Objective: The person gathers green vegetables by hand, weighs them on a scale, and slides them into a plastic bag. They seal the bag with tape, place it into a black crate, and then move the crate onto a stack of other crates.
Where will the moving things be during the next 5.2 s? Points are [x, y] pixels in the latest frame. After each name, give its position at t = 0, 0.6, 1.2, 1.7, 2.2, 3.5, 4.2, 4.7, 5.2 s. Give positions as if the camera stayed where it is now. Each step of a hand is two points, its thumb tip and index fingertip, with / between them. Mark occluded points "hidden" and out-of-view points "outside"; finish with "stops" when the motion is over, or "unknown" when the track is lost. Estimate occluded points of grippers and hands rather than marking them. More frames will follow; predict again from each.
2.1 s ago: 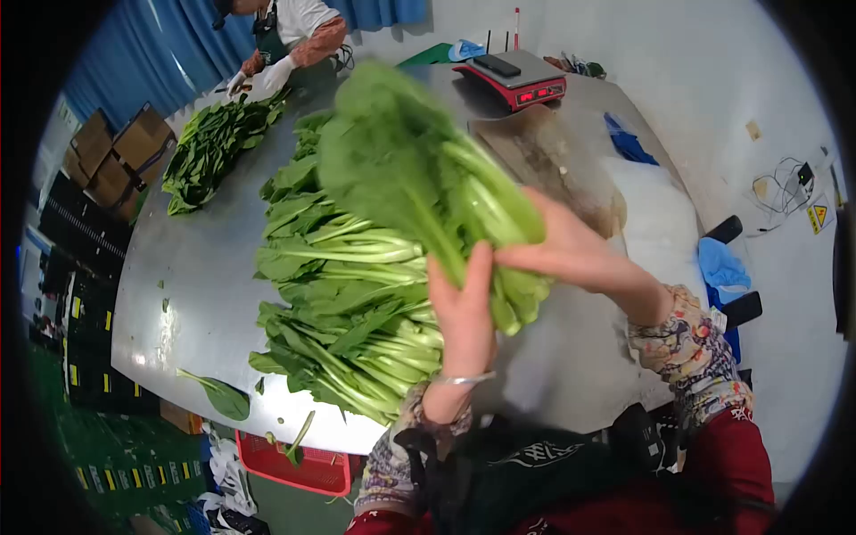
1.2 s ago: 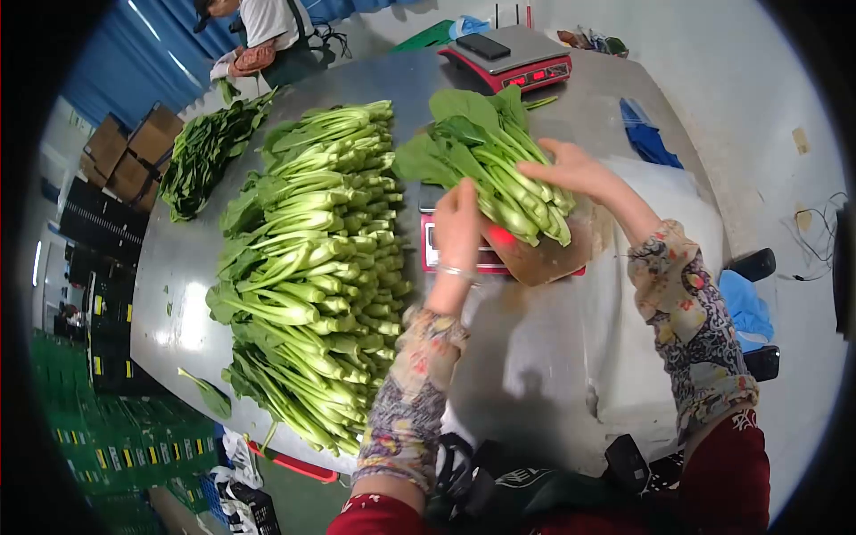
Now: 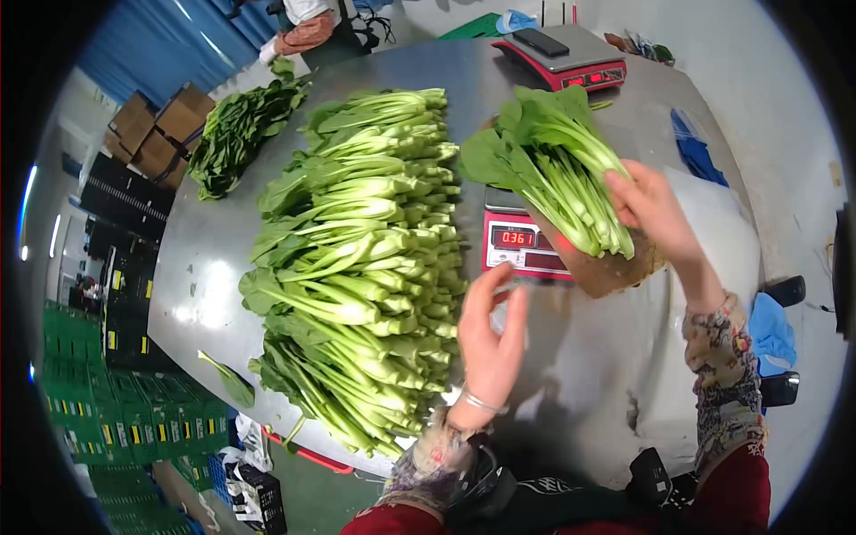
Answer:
bunch of leafy green vegetables: [554, 169] [560, 165] [605, 259] [599, 405] [689, 484] [700, 453] [613, 439] outside [569, 468]
brown flexible plastic sheet: [588, 230] [588, 230] [594, 325] [580, 413] [690, 461] [705, 440] [600, 437] outside [828, 271]
clear plastic bag: hidden hidden hidden hidden [680, 385] [700, 458] [601, 436] outside [582, 490]
left hand: [516, 289]/[505, 266] [414, 267]/[400, 249] [536, 271]/[537, 267] [539, 400]/[555, 386] [663, 366]/[663, 358] outside [589, 485]/[621, 479] outside/[577, 474] [544, 515]/[578, 527]
right hand: [596, 180]/[584, 180] [615, 136]/[618, 138] [616, 333]/[618, 300] [581, 419]/[567, 393] [671, 513]/[711, 477] [677, 473]/[713, 450] [630, 511]/[635, 492] unknown

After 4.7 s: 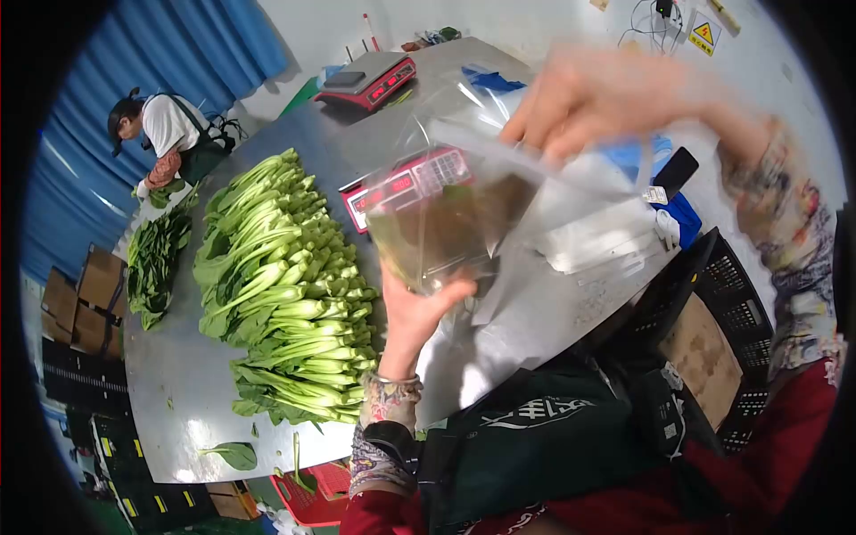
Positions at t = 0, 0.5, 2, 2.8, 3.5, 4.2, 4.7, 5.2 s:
bunch of leafy green vegetables: [421, 238] [456, 261] [475, 329] [485, 333] [629, 304] [688, 345] hidden hidden
brown flexible plastic sheet: [452, 227] [424, 30] hidden hidden [381, 146] stops
clear plastic bag: [455, 221] [490, 281] [493, 365] [488, 345] [631, 311] [688, 345] hidden hidden
left hand: [471, 277]/[406, 209] [485, 326]/[521, 313] [477, 459]/[478, 463] [430, 416]/[434, 416] [616, 346]/[609, 313] [550, 292]/[527, 282] [280, 339]/[294, 337] [258, 313]/[275, 310]
right hand: [572, 142]/[525, 125] [493, 83]/[476, 60] [623, 449]/[615, 443] [563, 349]/[564, 364] [713, 278]/[714, 291] [715, 284]/[704, 274] [286, 264]/[286, 234] [258, 296]/[263, 256]

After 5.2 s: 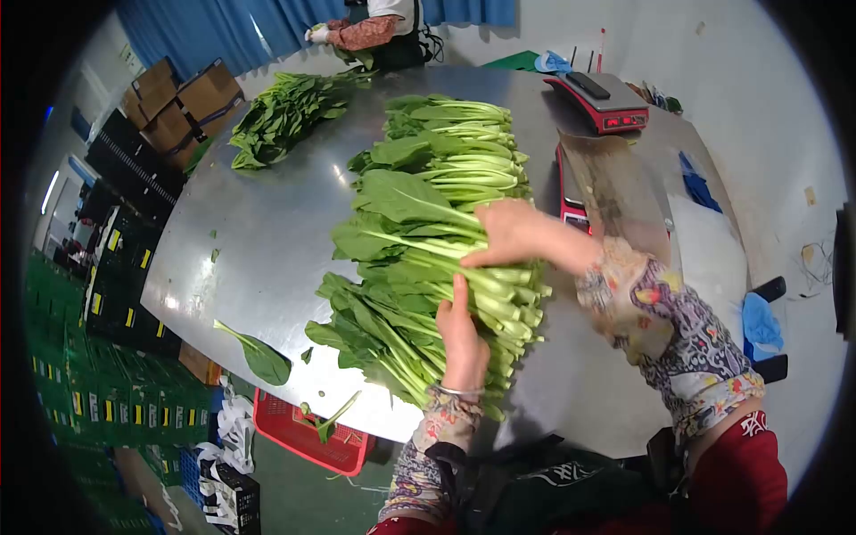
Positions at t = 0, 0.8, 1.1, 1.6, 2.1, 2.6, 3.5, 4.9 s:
bunch of leafy green vegetables: [448, 254] [625, 163] [604, 168] [630, 166] [622, 163] [620, 165] [628, 165] [616, 164]
single leafy green stalk: hidden [543, 264] [579, 260] [628, 254] [611, 181] [590, 177] [563, 140] [459, 195]
left hand: [452, 279]/[468, 287] [642, 212]/[610, 188] [641, 191]/[609, 176] [628, 277]/[591, 254] [605, 195]/[609, 194] [606, 214]/[586, 197] [570, 125]/[568, 137] [605, 201]/[589, 200]
right hand: [466, 263]/[488, 221] [641, 213]/[643, 204] [635, 200]/[638, 192] [647, 202]/[639, 183] [646, 204]/[644, 209] [615, 221]/[620, 217] [631, 199]/[624, 189] [641, 197]/[646, 201]

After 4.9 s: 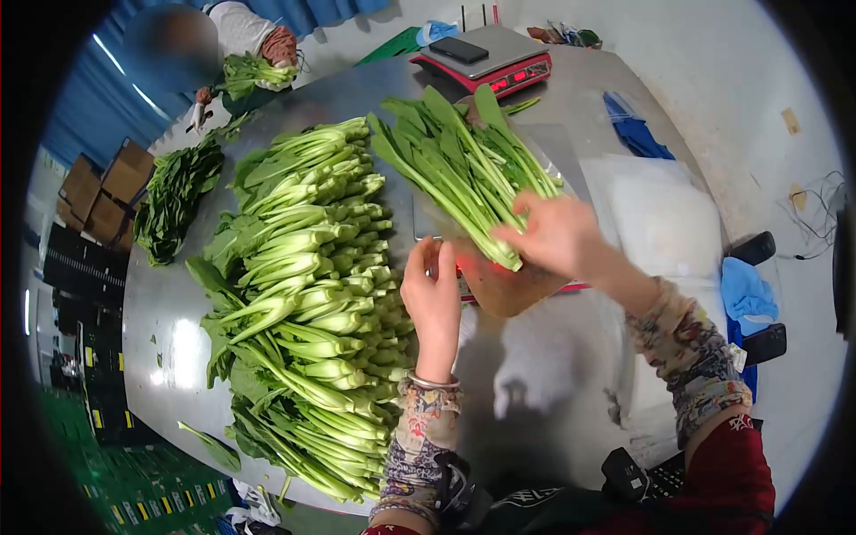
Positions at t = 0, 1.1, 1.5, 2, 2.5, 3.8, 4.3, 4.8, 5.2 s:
bunch of leafy green vegetables: [468, 171] [474, 172] [486, 170] [553, 416] [566, 464] [743, 441] [726, 450] [714, 452] [708, 456]
brown flexible plastic sheet: [506, 241] [514, 231] [517, 230] [508, 453] [529, 472] [719, 426] [695, 435] [683, 424] [678, 412]
clear plastic bag: hidden hidden hidden hidden hidden [718, 339] [718, 358] [716, 366] [705, 414]
left hand: [448, 247]/[433, 244] [335, 345]/[323, 331] [451, 233]/[442, 227] [500, 417]/[487, 401] [509, 469]/[509, 453] [704, 353]/[698, 351] [705, 371]/[702, 366] [697, 397]/[696, 393] [691, 470]/[698, 460]
right hand: [515, 216]/[530, 214] [584, 204]/[579, 207] [546, 153]/[548, 174] [529, 480]/[527, 461] [543, 467]/[496, 453] [719, 437]/[742, 400] [703, 435]/[727, 396] [692, 430]/[720, 389] [680, 442]/[711, 402]

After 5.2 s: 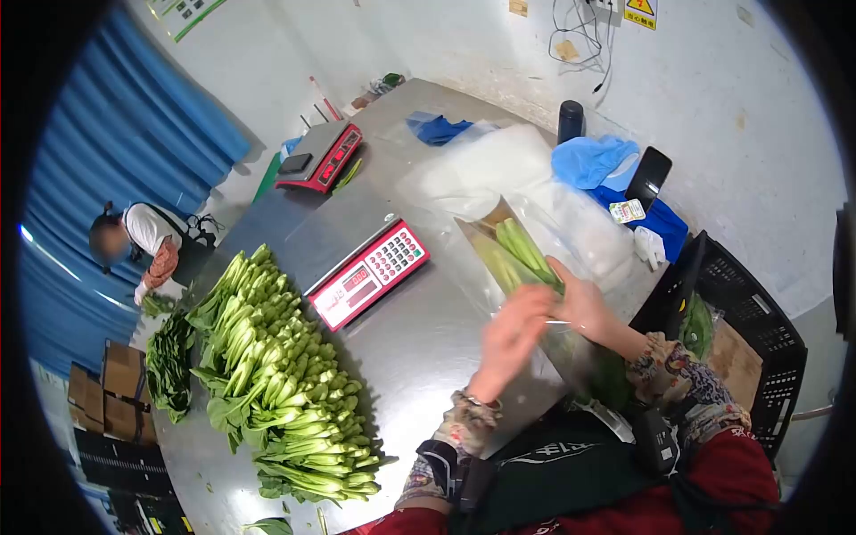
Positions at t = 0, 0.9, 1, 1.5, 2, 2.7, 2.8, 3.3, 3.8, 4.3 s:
bunch of leafy green vegetables: [555, 294] [278, 397] [291, 396] [374, 350] [408, 401] [443, 436] [443, 436] [443, 436] [436, 430] [446, 403]
brown flexible plastic sheet: [538, 288] [364, 350] [371, 352] [392, 59] [343, 257] stops
clear plastic bag: [522, 267] [330, 381] [337, 375] [411, 333] [446, 408] [482, 428] [483, 428] [461, 436] [446, 417] [439, 409]
left hand: [536, 315]/[534, 304] [324, 416]/[366, 414] [352, 424]/[343, 401] [381, 368]/[375, 335] [454, 467]/[474, 468] [488, 494]/[499, 500] [487, 494]/[496, 499] [433, 503]/[411, 488] [412, 479]/[415, 475] [409, 446]/[406, 426]
right hand: [540, 306]/[553, 258] [362, 387]/[331, 355] [357, 370]/[332, 340] [366, 113]/[356, 82] [413, 365]/[404, 352] [520, 520]/[518, 514] [520, 521]/[520, 515] [575, 456]/[567, 437] [530, 411]/[534, 414] [484, 430]/[477, 416]

